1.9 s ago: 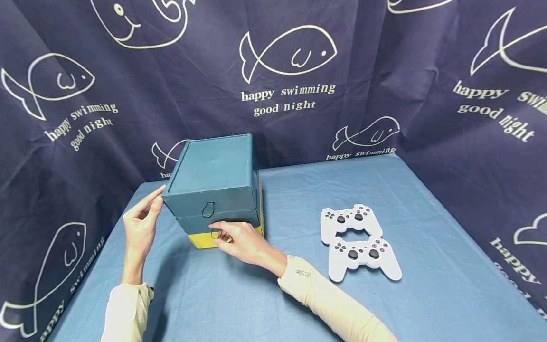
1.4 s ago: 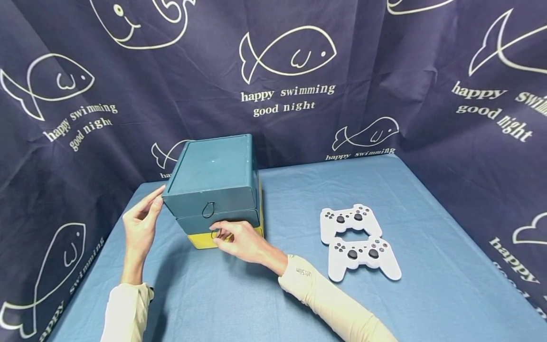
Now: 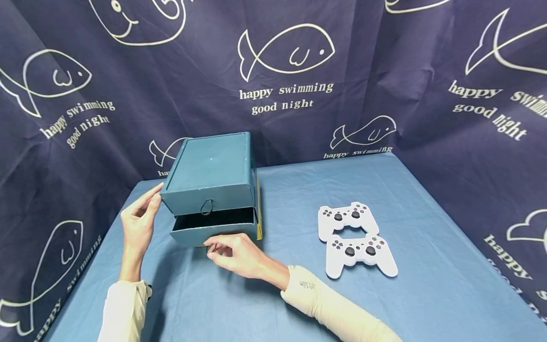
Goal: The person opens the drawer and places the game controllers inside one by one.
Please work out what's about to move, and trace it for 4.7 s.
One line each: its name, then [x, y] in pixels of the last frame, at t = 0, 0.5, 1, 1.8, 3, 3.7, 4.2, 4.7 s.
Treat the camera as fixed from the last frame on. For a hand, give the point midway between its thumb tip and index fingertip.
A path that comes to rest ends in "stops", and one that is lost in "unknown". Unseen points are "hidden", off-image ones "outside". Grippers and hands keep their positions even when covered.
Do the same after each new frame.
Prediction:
teal plastic drawer: [214, 234] [212, 242] [211, 247] [210, 258] [208, 275] stops
right hand: [210, 253] [209, 262] [209, 268] [208, 279] [208, 296] [206, 298] [217, 306] [275, 275]

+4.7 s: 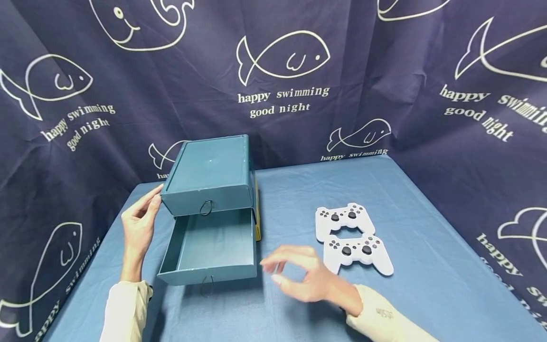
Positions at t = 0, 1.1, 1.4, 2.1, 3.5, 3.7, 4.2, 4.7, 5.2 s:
white game controller: [344, 217] [344, 217] [344, 217] [343, 216] [342, 216] [341, 215] [339, 214] [339, 211] [340, 206]
right hand: [273, 272] [371, 209] [370, 210] [366, 216] [365, 216] [365, 216] [364, 214] [363, 212] [365, 208]

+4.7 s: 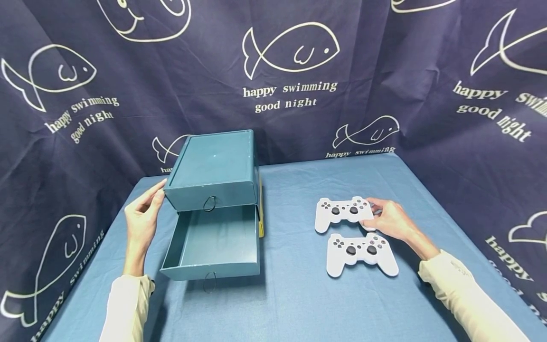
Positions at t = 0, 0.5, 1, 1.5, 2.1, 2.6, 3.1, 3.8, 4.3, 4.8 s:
white game controller: [344, 210] [346, 205] [340, 204] [331, 208] [314, 214] [291, 215] [266, 222] [244, 224] [235, 223] [228, 226]
right hand: [369, 211] [371, 207] [366, 207] [357, 210] [341, 216] [320, 218] [295, 223] [276, 224] [267, 224] [259, 227]

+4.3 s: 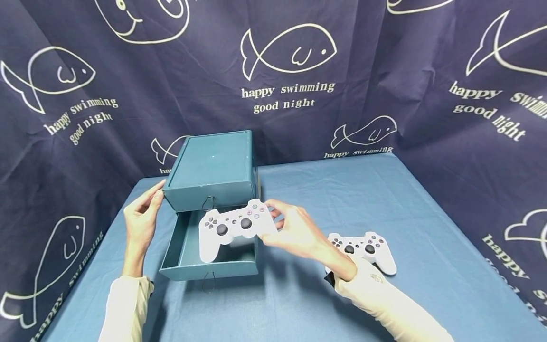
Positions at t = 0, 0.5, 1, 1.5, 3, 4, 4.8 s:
white game controller: [233, 223] [227, 226] [225, 230] [226, 231] [213, 238] [213, 243] [213, 243]
right hand: [266, 223] [258, 227] [255, 228] [253, 226] [246, 237] [235, 241] [221, 295]

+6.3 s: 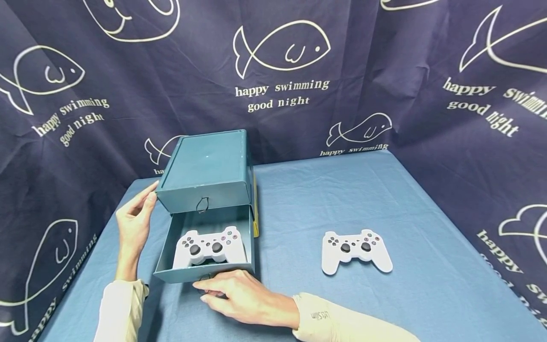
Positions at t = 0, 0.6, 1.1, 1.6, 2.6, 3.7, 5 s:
teal plastic drawer: [204, 273] [204, 273] [204, 273] [206, 268] [208, 254] [211, 227] [212, 217]
white game controller: [208, 244] [208, 244] [208, 244] [209, 241] [211, 229] [212, 212] hidden
right hand: [202, 294] [203, 294] [203, 291] [205, 286] [206, 272] [207, 242] [211, 230]

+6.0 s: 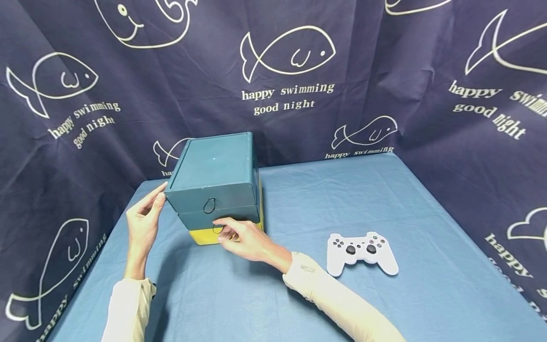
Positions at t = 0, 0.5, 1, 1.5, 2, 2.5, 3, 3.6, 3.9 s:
yellow plastic drawer: [216, 237] [216, 237] [216, 237] [216, 237] [221, 235] [220, 240] [220, 248] [218, 262] [216, 269]
right hand: [221, 233] [236, 234] [235, 243] [231, 243] [231, 245] [230, 250] [231, 258] [230, 272] [229, 280]

